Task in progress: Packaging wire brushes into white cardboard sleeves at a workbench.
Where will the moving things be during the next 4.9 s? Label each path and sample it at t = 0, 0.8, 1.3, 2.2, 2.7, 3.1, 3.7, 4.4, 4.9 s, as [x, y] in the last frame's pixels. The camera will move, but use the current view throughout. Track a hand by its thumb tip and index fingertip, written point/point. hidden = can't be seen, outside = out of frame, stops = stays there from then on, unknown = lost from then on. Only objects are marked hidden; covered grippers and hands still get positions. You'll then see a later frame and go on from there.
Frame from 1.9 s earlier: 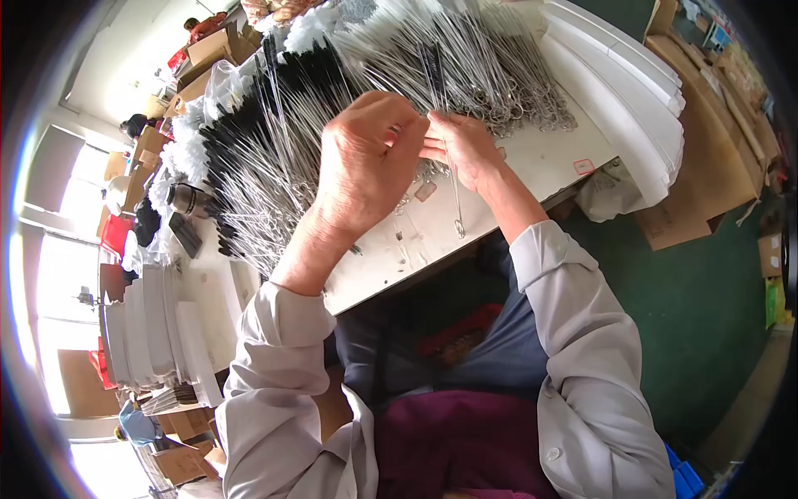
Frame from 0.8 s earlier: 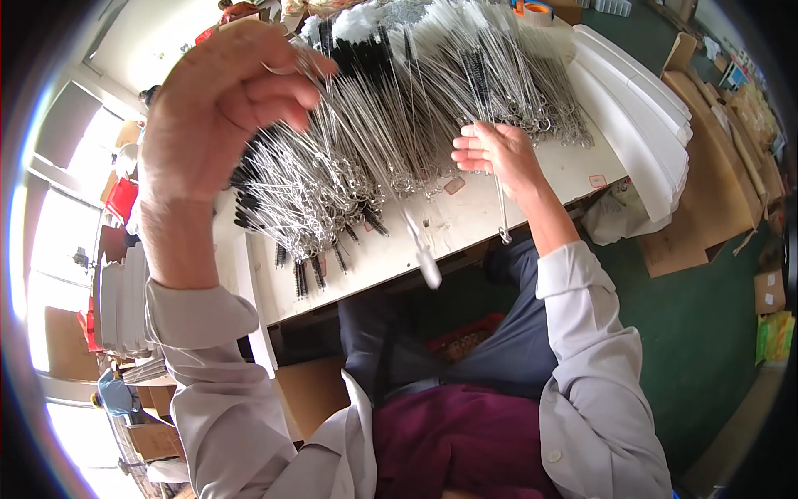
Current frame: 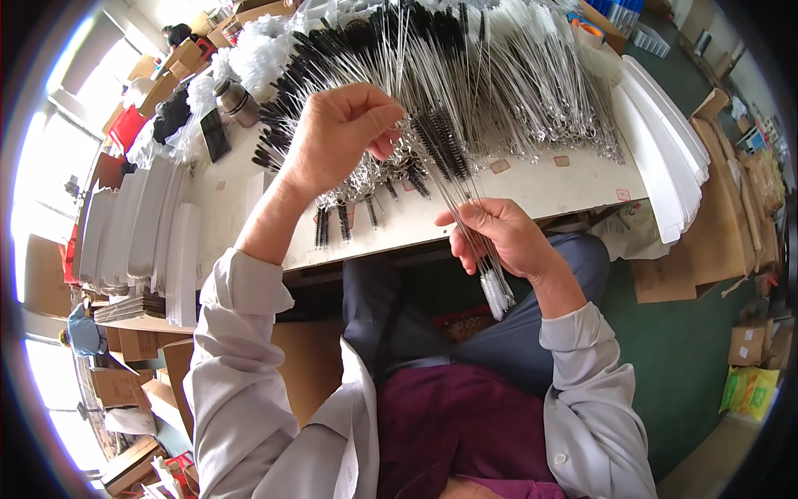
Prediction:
bundle of black and white wire brushes: [466, 210] [451, 244] [438, 249] [401, 312] [405, 315] [406, 313] hidden hidden [434, 283]
white cardboard sleeve: [257, 206] [257, 206] [254, 255] [267, 263] [256, 256] [251, 259] [264, 270] [321, 286] [340, 316]
left hand: [394, 110]/[399, 119] [391, 222]/[396, 212] [283, 229]/[252, 233] [266, 227]/[281, 214] [249, 226]/[257, 211] [248, 226]/[268, 216] [277, 240]/[304, 236] [376, 322]/[368, 296] [387, 319]/[381, 295]
right hand: [465, 202]/[440, 224] [447, 227]/[435, 263] [440, 243]/[439, 266] [399, 313]/[416, 334] [401, 315]/[419, 334] [401, 312]/[422, 332] [364, 283]/[384, 282] [421, 303]/[428, 280] [446, 304]/[450, 256]

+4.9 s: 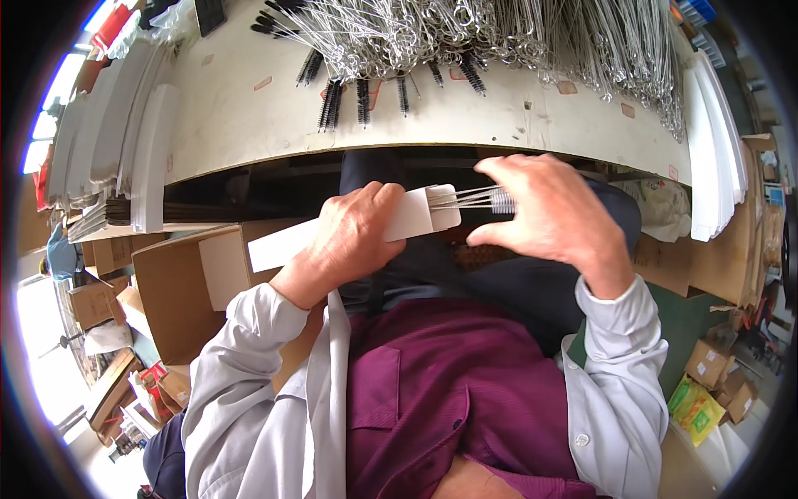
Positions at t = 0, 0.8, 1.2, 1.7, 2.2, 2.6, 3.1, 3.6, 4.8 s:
white cardboard sleeve: [353, 230] [376, 234] [382, 238] [389, 241] [392, 245] [406, 241] [410, 244] stops
left hand: [396, 230]/[395, 201] [419, 228]/[418, 196] [425, 234]/[422, 202] [437, 240]/[424, 208] [455, 251]/[437, 195] [457, 241]/[447, 192] [453, 245]/[439, 203] [450, 248]/[438, 213] [444, 248]/[432, 211]
right hand: [479, 228]/[493, 170] [502, 179]/[488, 181] [487, 192]/[482, 198] [459, 211]/[462, 198] [467, 229]/[448, 212] [466, 220]/[465, 198] [459, 221]/[459, 227] [452, 222]/[457, 225] [436, 241]/[444, 207]

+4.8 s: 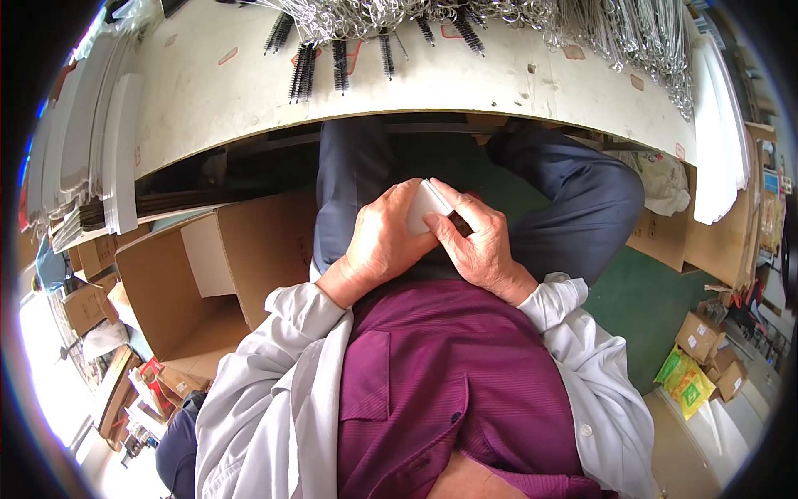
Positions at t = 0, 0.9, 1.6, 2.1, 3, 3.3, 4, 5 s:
white cardboard sleeve: [401, 222] [242, 185] [121, 157] [121, 145] stops
white cardboard sleeve: hidden hidden hidden hidden hidden hidden [708, 128] [699, 65]
left hand: [436, 223]/[421, 183] [251, 196]/[238, 182] [139, 146]/[118, 135] [146, 206]/[131, 236] [144, 168]/[127, 189] [152, 186]/[152, 193] [323, 114]/[321, 89] [460, 150]/[479, 117]
right hand: [428, 217]/[435, 180] [465, 118]/[464, 101] [477, 86]/[476, 82] [482, 85]/[479, 82] [492, 89]/[488, 84] [479, 107]/[478, 99] [689, 182]/[713, 173] [703, 179]/[736, 168]

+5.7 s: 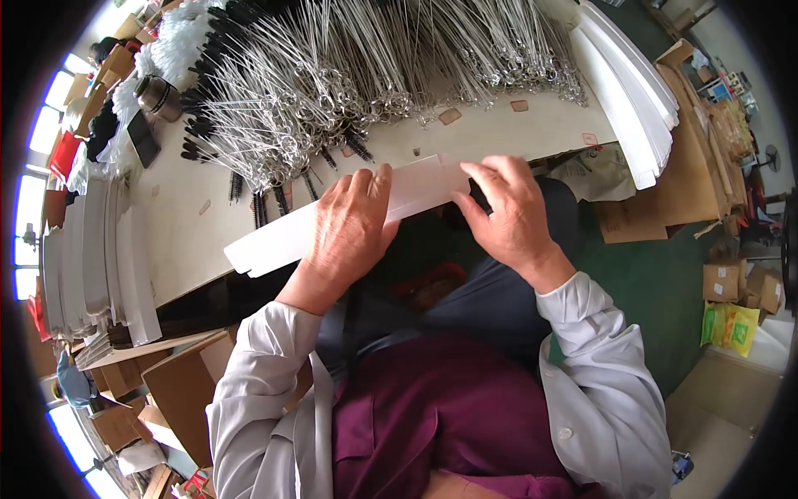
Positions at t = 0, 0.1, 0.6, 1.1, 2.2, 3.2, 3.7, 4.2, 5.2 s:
white cardboard sleeve: [349, 215] [342, 218] [339, 229] [344, 238] [374, 209] [400, 187] [401, 189] [388, 254] [380, 279]
left hand: [390, 222]/[386, 167] [389, 224]/[389, 172] [385, 231]/[387, 181] [389, 240]/[389, 194] [384, 234]/[369, 182] [392, 220]/[372, 176] [338, 235]/[335, 190] [406, 269]/[392, 218] [419, 283]/[398, 235]
right hand: [460, 199]/[462, 161] [448, 207]/[455, 174] [442, 199]/[439, 197] [445, 209]/[446, 187] [446, 209]/[432, 165] [439, 199]/[425, 156] [473, 181]/[470, 134] [452, 216]/[426, 196] [418, 256]/[419, 270]

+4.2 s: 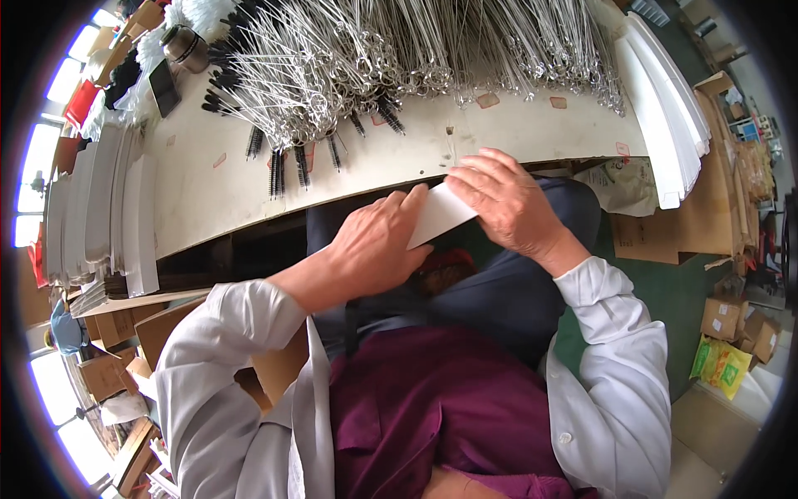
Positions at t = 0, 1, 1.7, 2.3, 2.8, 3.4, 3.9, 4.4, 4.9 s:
white cardboard sleeve: [405, 231] [392, 256] [392, 266] [393, 269] [395, 272] [393, 270] [392, 269] [257, 254] [205, 197]
left hand: [421, 249]/[414, 194] [431, 266]/[417, 213] [432, 269]/[419, 227] [434, 267]/[412, 234] [436, 270]/[414, 242] [425, 268]/[408, 235] [419, 265]/[407, 232] [278, 234]/[244, 218] [235, 141]/[221, 144]
right hand: [476, 201]/[453, 177] [435, 237]/[433, 251] [428, 247]/[430, 229] [424, 240]/[428, 240] [431, 236]/[431, 246] [413, 263]/[416, 233] [414, 261]/[413, 233] [457, 166]/[457, 152] [480, 134]/[480, 129]

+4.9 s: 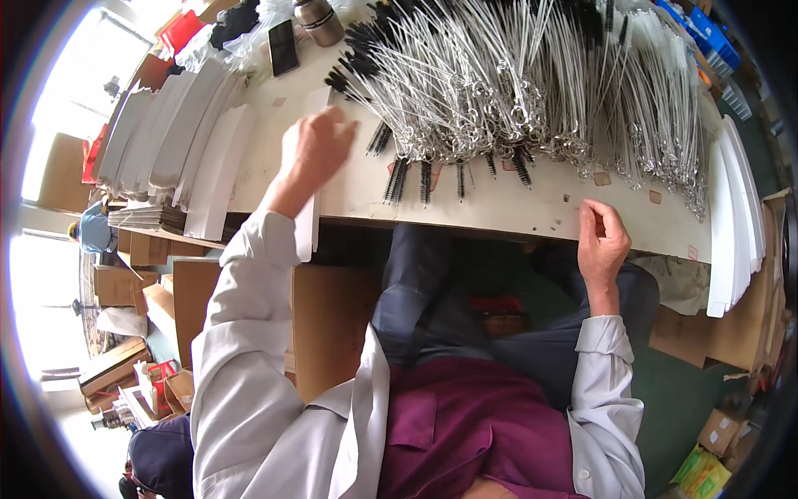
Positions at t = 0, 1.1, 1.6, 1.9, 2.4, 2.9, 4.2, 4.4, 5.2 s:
bundle of black wire brushes: hidden hidden [303, 39] [291, 24] [425, 177] [552, 222] [588, 265] [599, 256] [647, 232]
left hand: [357, 130]/[340, 127] [370, 104]/[373, 99] outside outside outside [521, 131]/[531, 116] [514, 254]/[528, 243] [521, 270]/[523, 273] [576, 284]/[570, 283]
right hand: [585, 207]/[586, 202] [474, 177]/[472, 155] [423, 141]/[421, 105] [423, 140]/[420, 107] [479, 116]/[381, 148] [549, 216]/[522, 213] [555, 263]/[554, 260] [548, 272]/[546, 263] [652, 225]/[626, 219]

